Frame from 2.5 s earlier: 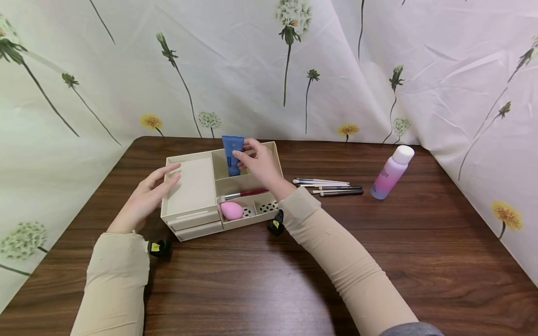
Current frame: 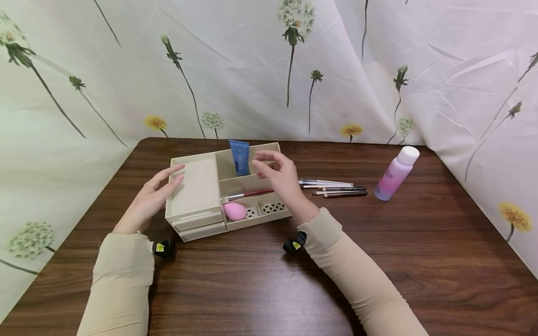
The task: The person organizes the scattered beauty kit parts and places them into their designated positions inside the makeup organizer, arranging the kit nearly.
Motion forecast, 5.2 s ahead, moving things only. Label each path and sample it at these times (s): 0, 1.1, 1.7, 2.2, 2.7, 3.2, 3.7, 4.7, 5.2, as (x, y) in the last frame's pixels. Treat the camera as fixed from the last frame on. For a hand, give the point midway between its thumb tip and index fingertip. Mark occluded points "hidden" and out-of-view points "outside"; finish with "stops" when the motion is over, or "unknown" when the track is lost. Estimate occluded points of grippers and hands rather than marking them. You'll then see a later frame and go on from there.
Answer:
right hand: (244, 158) (274, 163) (305, 157) (327, 151) (350, 143) (376, 139) (397, 140) (394, 155) (390, 160)

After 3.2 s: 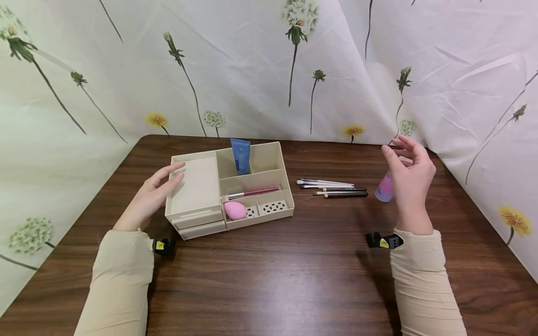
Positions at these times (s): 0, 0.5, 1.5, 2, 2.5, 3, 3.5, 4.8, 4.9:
pink bottle with white cap: (388, 185) (388, 185) (397, 175) (397, 175) (398, 175) (395, 170) (385, 167) (347, 166) (344, 166)
right hand: (379, 139) (399, 141) (395, 156) (392, 161) (392, 160) (389, 156) (377, 155) (340, 154) (336, 154)

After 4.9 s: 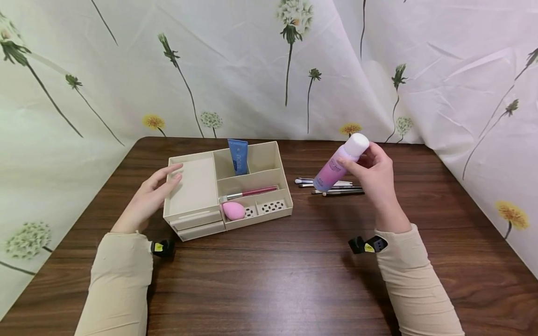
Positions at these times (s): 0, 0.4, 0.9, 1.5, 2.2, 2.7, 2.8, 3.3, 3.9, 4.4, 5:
pink bottle with white cap: (340, 163) (326, 165) (309, 155) (292, 138) (272, 135) (269, 138) (269, 139) (270, 146) (269, 152) stops
right hand: (333, 152) (320, 153) (301, 144) (283, 127) (261, 121) (256, 124) (256, 126) (255, 134) (254, 143) (254, 144) (252, 149)

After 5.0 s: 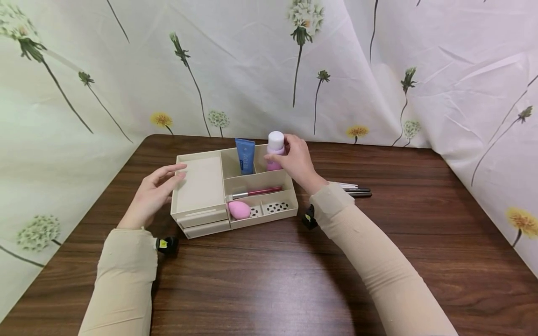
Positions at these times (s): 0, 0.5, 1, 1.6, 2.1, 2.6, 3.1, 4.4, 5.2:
black makeup brush: (358, 195) (358, 195) (358, 195) (358, 195) (358, 195) (358, 195) (358, 195) (343, 200) (342, 195)
right hand: (260, 149) (265, 145) (281, 140) (304, 146) (320, 153) (331, 158) (335, 170) (333, 199) (330, 198)

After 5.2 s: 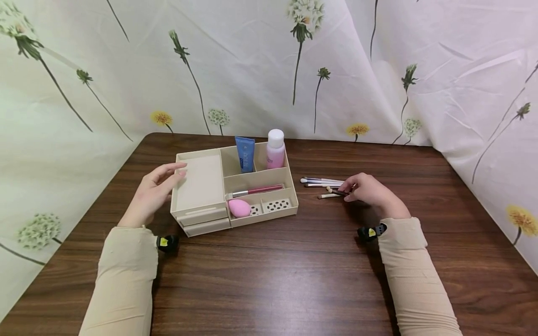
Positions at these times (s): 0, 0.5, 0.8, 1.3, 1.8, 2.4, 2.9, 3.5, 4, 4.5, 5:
black makeup brush: (342, 193) (342, 190) (335, 189) (325, 183) (315, 181) (298, 177) (283, 172) (258, 174) (236, 177) (227, 175) (219, 176)
right hand: (330, 196) (322, 184) (316, 182) (308, 176) (298, 174) (282, 169) (268, 162) (242, 164) (219, 168) (209, 166) (201, 168)

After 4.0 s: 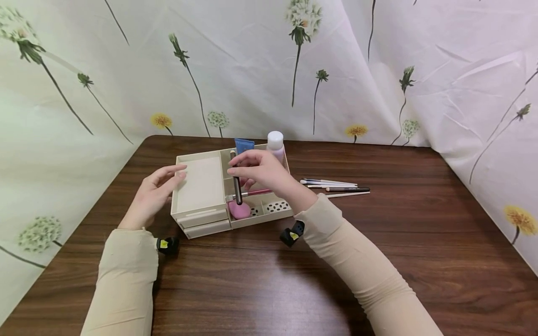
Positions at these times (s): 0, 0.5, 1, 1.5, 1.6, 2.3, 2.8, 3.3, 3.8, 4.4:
black makeup brush: (236, 178) (227, 177) (219, 178) (215, 178) (211, 184) (180, 188) stops
right hand: (219, 169) (209, 168) (201, 170) (197, 170) (197, 170) (211, 170) (236, 170) (270, 166) (289, 165) (304, 174)

